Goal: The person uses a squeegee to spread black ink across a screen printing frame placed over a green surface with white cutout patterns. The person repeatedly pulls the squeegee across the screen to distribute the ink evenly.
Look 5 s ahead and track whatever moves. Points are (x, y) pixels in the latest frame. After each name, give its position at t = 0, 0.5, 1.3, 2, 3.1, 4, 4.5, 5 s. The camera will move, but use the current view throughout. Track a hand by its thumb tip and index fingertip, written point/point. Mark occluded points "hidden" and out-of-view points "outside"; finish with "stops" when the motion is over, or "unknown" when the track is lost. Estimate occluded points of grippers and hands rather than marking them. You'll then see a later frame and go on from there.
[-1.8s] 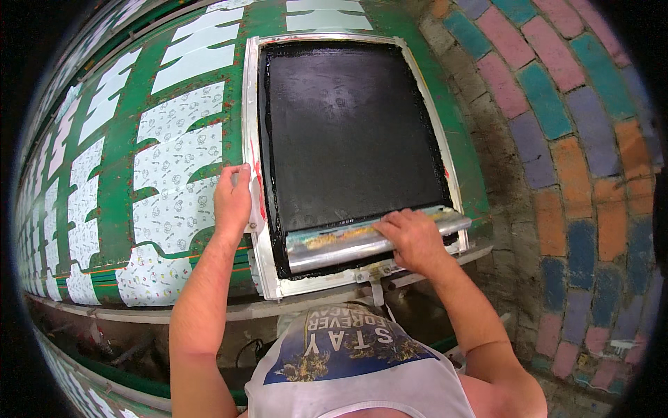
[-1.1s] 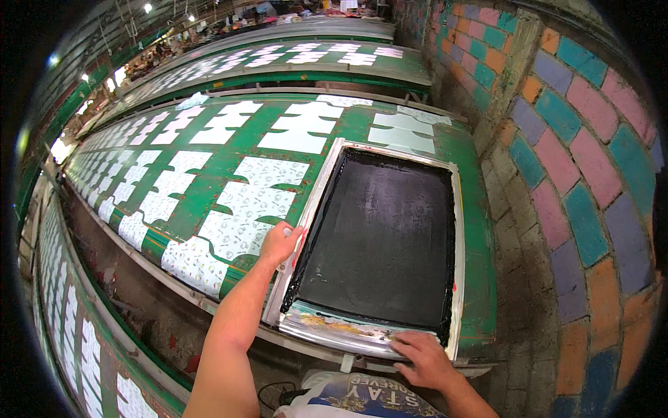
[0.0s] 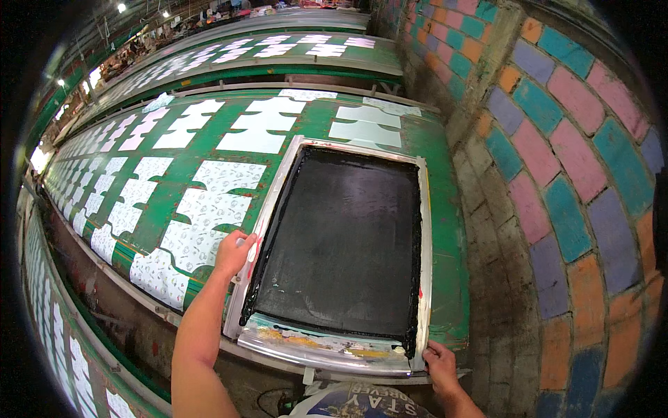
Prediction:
metal screen printing frame with black ink: (342, 246) (352, 241) (487, 250) (492, 217) (455, 82) (390, 68) (389, 51) (374, 42)
paint-stained metal squeegee: (326, 348) (324, 346) (475, 337) (484, 303) (455, 161) (428, 124) (419, 95) (404, 83)
left hand: (254, 236)/(246, 241) (247, 230)/(244, 240) (409, 235)/(401, 246) (364, 290)/(358, 300) (410, 154)/(401, 171) (407, 118)/(397, 131) (421, 72)/(416, 85) (377, 59)/(372, 70)
right hand: (422, 353)/(425, 343) (443, 345)/(437, 341) (548, 307)/(541, 304) (535, 225)/(524, 224) (469, 94)/(461, 96) (421, 70)/(415, 73) (406, 55)/(402, 58) (400, 48)/(396, 51)

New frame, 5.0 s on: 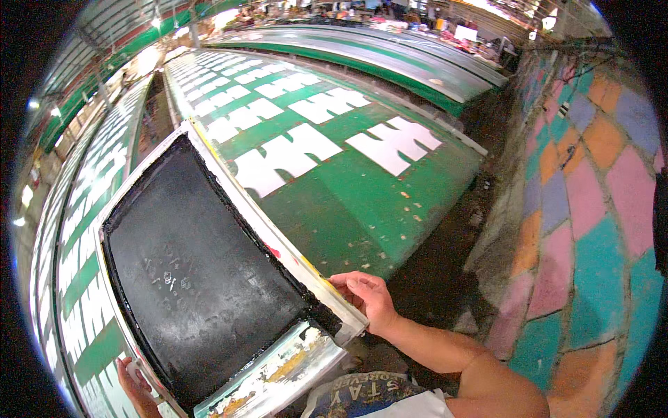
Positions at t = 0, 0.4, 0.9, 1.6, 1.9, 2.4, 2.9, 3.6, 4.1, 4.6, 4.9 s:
metal screen printing frame with black ink: (198, 266) (277, 212) (341, 166) (386, 142) (395, 140) (395, 143) (402, 154) (413, 173) stops
paint-stained metal squeegee: (273, 374) (362, 300) (443, 218) (458, 166) (465, 157) (469, 149) (471, 144) (459, 142) (463, 137) stops
left hand: (113, 357)/(126, 356) (167, 289)/(183, 295) (267, 212)/(278, 225) (352, 152)/(353, 166) (391, 143)/(386, 157) (425, 161)/(413, 176) (464, 187)/(455, 199) (501, 211)/(493, 220) (502, 192)/(499, 195) (503, 189)/(499, 193) (501, 186)/(495, 194)
right hand: (349, 281)/(332, 280) (433, 211)/(418, 213) (472, 160)/(459, 164) (475, 133)/(466, 136) (471, 129)/(462, 132) (458, 114)/(451, 120) (438, 105)/(433, 112) (415, 112)/(403, 116) (412, 113)/(403, 118) (411, 112)/(401, 117) (413, 108)/(403, 112)

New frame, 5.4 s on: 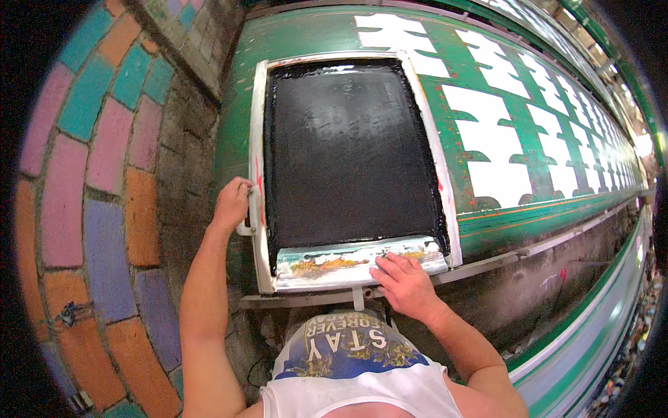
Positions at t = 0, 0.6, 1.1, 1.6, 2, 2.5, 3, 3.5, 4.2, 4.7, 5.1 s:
paint-stained metal squeegee: (361, 263) (358, 220) (355, 224) (352, 182) (346, 87) (343, 70) (351, 105) (363, 218) (363, 257) (349, 259) (363, 263)
left hand: (245, 186)/(249, 188) (250, 177)/(252, 173) (255, 173)/(255, 171) (255, 182)/(252, 174) (252, 189)/(249, 181) (252, 190)/(250, 184) (252, 185)/(250, 180) (249, 170)/(251, 171) (245, 169)/(242, 172) (238, 171)/(235, 179) (244, 172)/(245, 179)
right hand: (383, 288)/(375, 271) (372, 228)/(357, 208) (370, 233)/(355, 215) (371, 194)/(355, 180) (354, 93)/(342, 80) (356, 70)/(345, 67) (360, 110)/(355, 104) (376, 221)/(367, 212) (383, 275)/(363, 258) (453, 229)/(452, 218) (452, 230)/(452, 223)

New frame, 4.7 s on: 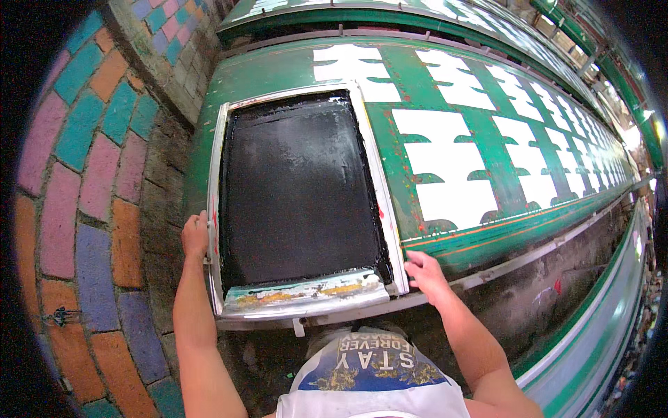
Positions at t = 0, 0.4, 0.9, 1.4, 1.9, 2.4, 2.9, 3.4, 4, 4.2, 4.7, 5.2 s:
metal screen printing frame with black ink: (297, 199) (301, 194) (309, 182) (408, 166) (432, 173) (435, 175) (441, 177) stops
paint-stained metal squeegee: (307, 295) (309, 301) (315, 296) (429, 268) (465, 263) (464, 261) (469, 257) (470, 248) (465, 207) (449, 155) (423, 100) (427, 107)
left hand: (202, 213)/(201, 220) (205, 215)/(208, 221) (196, 203)/(203, 209) (305, 184)/(308, 190) (362, 186)/(361, 195) (373, 187)/(367, 194) (380, 188)/(363, 195) (375, 189)/(369, 189) (372, 198)/(368, 193) (369, 200)/(365, 197) stops
right hand: (403, 264)/(407, 252) (405, 265)/(406, 257) (418, 256)/(418, 248) (494, 234)/(493, 231) (512, 233)/(510, 229) (515, 237)/(512, 231) (493, 279)/(489, 260) (492, 249)/(485, 240) (478, 214)/(471, 206) (460, 163)/(453, 155) (434, 105)/(428, 101) (434, 111)/(426, 109)

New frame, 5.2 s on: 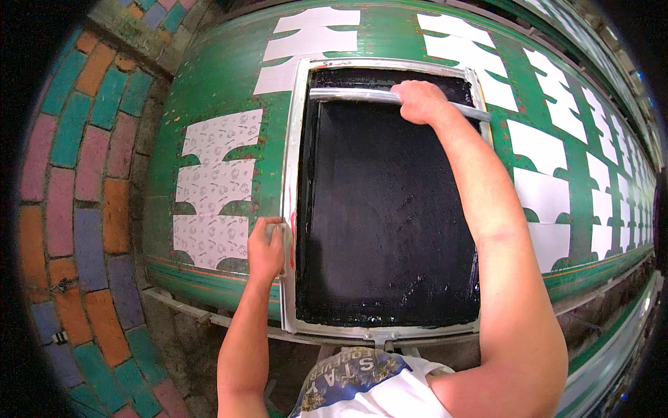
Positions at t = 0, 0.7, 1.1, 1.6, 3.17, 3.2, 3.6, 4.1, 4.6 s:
metal screen printing frame with black ink: (395, 199) (395, 199) (402, 198) (399, 196) (502, 187) (505, 188) (526, 195) (532, 198) (543, 206)
paint-stained metal squeegee: (401, 98) (399, 286) (394, 313) (375, 291) (490, 303) (494, 301) (523, 301) (529, 298) (536, 300)
left hand: (277, 228)/(277, 221) (283, 205)/(281, 198) (280, 197)/(277, 191) (277, 202)/(262, 203) (386, 193)/(382, 196) (399, 195)/(394, 197) (474, 216)/(463, 216) (487, 217)/(469, 215) (490, 217)/(471, 213)
right hand: (409, 105)/(400, 101) (409, 292)/(395, 278) (401, 327)/(387, 310) (472, 310)/(483, 294) (550, 278)/(550, 272) (553, 277)/(553, 271) (567, 277)/(568, 270) (571, 279)/(571, 271) (542, 317)/(544, 305)

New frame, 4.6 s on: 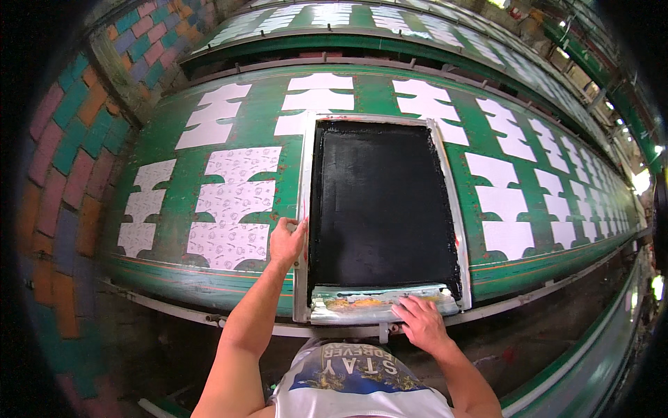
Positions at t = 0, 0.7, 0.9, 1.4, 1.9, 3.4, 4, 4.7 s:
metal screen printing frame with black ink: (384, 211) (381, 210) (381, 210) (381, 210) (381, 210) (381, 216) (381, 212) (399, 206)
paint-stained metal squeegee: (384, 305) (393, 289) (391, 255) (379, 142) (378, 145) (394, 306) (381, 307) (393, 305)
left hand: (305, 222)/(294, 224) (304, 222)/(298, 223) (302, 224)/(295, 226) (301, 228)/(292, 232) (300, 228)/(290, 232) (292, 214)/(272, 215) (293, 220)/(279, 226) (283, 211)/(282, 222)
right hand: (403, 326)/(396, 310) (402, 298)/(394, 287) (401, 268)/(399, 258) (386, 147)/(381, 145) (385, 147)/(376, 144) (406, 326)/(398, 306) (456, 293)/(457, 284) (475, 286)/(473, 279)

